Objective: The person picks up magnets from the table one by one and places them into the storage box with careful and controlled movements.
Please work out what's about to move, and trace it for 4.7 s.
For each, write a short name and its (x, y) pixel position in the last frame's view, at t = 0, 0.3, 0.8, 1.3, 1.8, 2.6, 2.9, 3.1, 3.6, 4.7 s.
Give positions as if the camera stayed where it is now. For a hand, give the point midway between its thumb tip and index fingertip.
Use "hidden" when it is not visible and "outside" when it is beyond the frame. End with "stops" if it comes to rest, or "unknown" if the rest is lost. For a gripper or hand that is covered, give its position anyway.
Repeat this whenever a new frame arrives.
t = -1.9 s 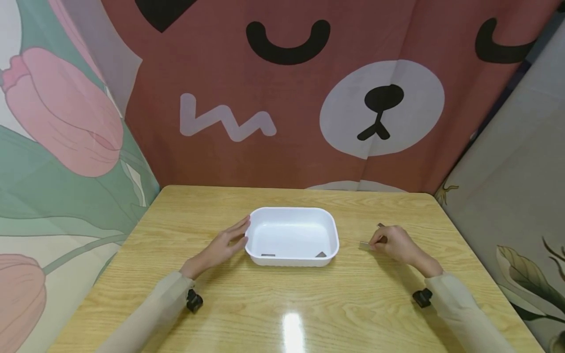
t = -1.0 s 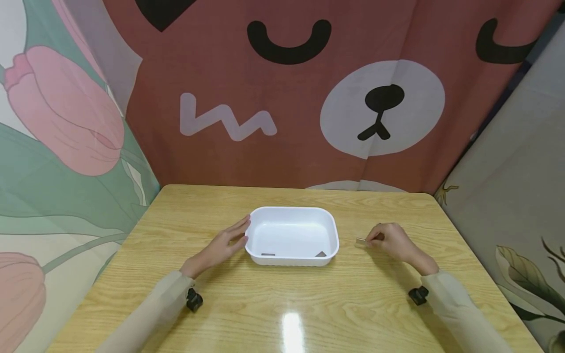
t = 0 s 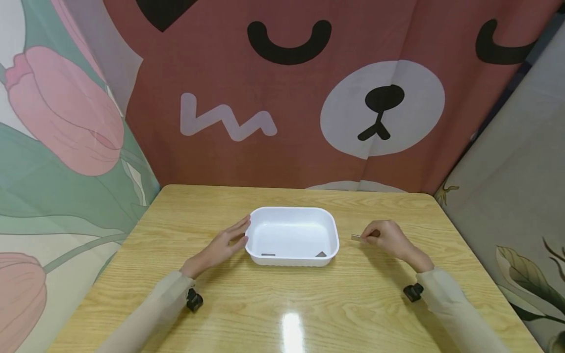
small rectangular metallic magnet: (357, 238) (355, 236) (352, 233) (350, 230) (347, 229) (342, 228) (342, 227) (342, 227) (343, 221) (331, 217)
right hand: (365, 240) (363, 238) (360, 235) (358, 232) (355, 231) (350, 229) (350, 228) (350, 228) (349, 222) (339, 219)

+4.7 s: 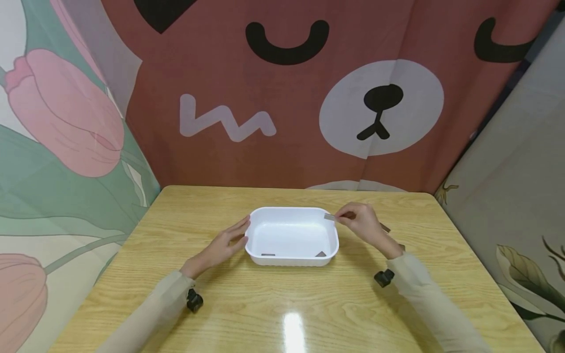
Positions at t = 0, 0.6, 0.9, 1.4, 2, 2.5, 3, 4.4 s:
small rectangular metallic magnet: (330, 217) (326, 219) (324, 219) (322, 219) (318, 218) (316, 219) stops
right hand: (338, 219) (334, 220) (332, 220) (329, 220) (326, 219) (323, 220) (321, 220) (317, 220)

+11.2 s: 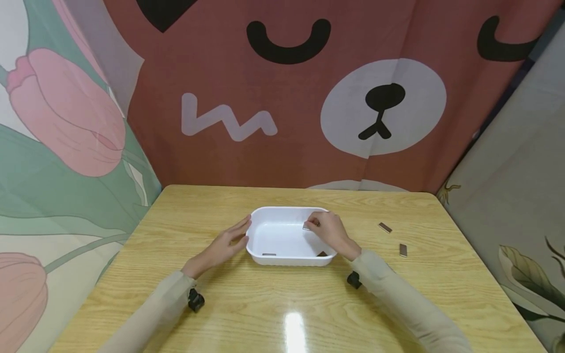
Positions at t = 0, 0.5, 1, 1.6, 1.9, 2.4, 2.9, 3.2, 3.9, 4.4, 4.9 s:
right hand: (308, 226) (308, 226) (309, 226) (310, 226) (311, 226) (312, 225) (314, 224) (315, 224) (317, 222) (323, 218) (327, 216)

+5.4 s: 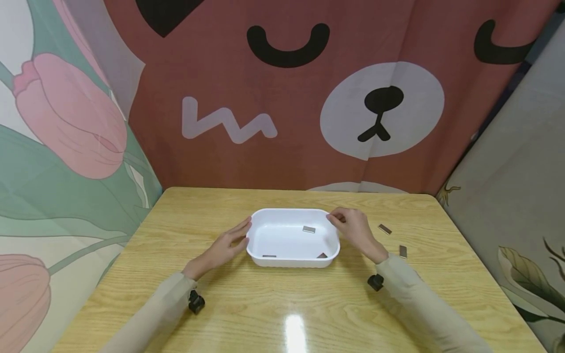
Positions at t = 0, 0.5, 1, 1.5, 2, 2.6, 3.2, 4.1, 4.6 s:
right hand: (330, 217) (333, 218) (339, 220) (343, 221) (350, 223) (359, 227) (364, 230) (376, 235) (381, 237)

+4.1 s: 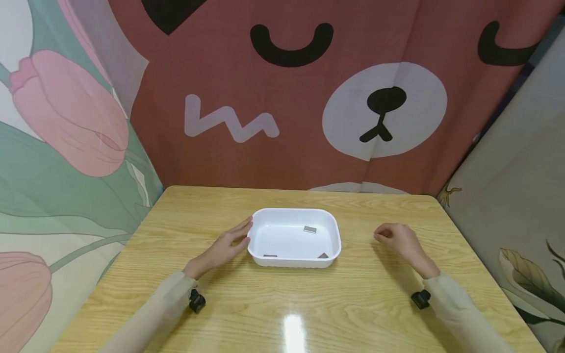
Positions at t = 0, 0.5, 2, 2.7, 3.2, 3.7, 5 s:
right hand: (377, 236) (382, 238) (399, 244) (400, 251) (402, 252) stops

